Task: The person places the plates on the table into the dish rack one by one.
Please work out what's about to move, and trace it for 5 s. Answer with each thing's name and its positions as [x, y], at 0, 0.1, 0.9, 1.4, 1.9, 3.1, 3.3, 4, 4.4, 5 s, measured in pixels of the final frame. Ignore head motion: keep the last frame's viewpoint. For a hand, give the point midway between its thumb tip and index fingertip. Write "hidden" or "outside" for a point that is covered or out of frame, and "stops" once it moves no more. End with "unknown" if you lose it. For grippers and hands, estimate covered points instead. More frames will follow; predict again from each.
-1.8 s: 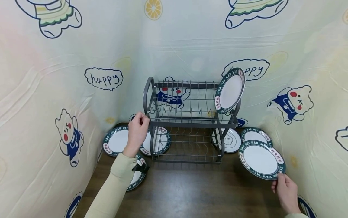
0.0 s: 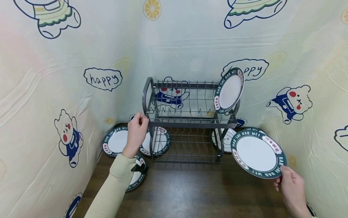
white plate with green lettered rim: [259, 154] [258, 153] [262, 153] [265, 153] [266, 152] [263, 128] [263, 122] [255, 102] [252, 92] [244, 79]
right hand: [275, 171] [275, 171] [281, 169] [287, 169] [289, 168] [290, 140] [290, 133] [281, 111] [278, 100] [268, 86]

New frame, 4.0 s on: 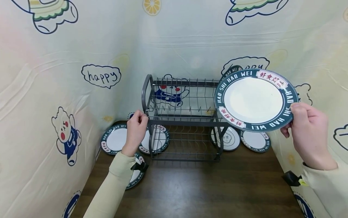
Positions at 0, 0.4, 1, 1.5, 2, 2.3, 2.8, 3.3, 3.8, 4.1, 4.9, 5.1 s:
white plate with green lettered rim: [257, 101] [253, 90] [246, 78] [241, 75] [236, 79] [232, 81] [227, 84] [223, 86] [220, 88] stops
right hand: [283, 110] [280, 98] [270, 84] [263, 80] [258, 82] [251, 83] [240, 84] [234, 86] [230, 87] [230, 88] [227, 86] [227, 86]

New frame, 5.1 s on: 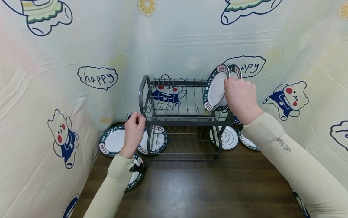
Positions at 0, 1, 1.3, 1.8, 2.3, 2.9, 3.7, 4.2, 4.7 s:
right hand: [224, 86] [227, 85] [229, 84] [235, 93] [239, 103] [244, 113] [248, 125] [246, 130] [245, 134]

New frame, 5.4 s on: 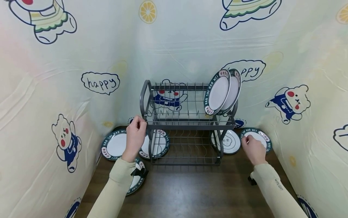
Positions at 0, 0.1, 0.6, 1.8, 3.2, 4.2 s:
right hand: [241, 141] [240, 141] [238, 146] [232, 154] [230, 155] [235, 153]

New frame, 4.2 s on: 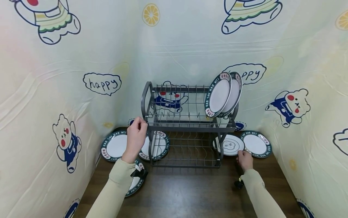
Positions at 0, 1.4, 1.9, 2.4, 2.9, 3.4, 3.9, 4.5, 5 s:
white plate with thin blue rim and center emblem: [229, 145] [242, 145] [249, 144] [255, 144] [259, 143] [263, 143] [266, 142] [269, 139] [270, 139]
right hand: [235, 155] [251, 158] [258, 158] [265, 159] [270, 159] [276, 159] [281, 158] [286, 156] [291, 156]

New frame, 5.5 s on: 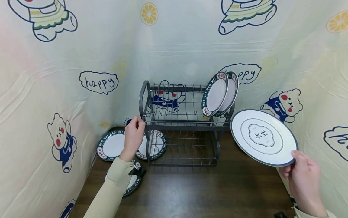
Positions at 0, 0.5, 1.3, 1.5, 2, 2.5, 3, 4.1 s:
white plate with thin blue rim and center emblem: [264, 137] [262, 137] [253, 126] [249, 122] [239, 107] [228, 96] [222, 89] [218, 81]
right hand: [286, 155] [286, 151] [279, 138] [275, 133] [265, 118] [252, 102] [244, 95] [235, 87]

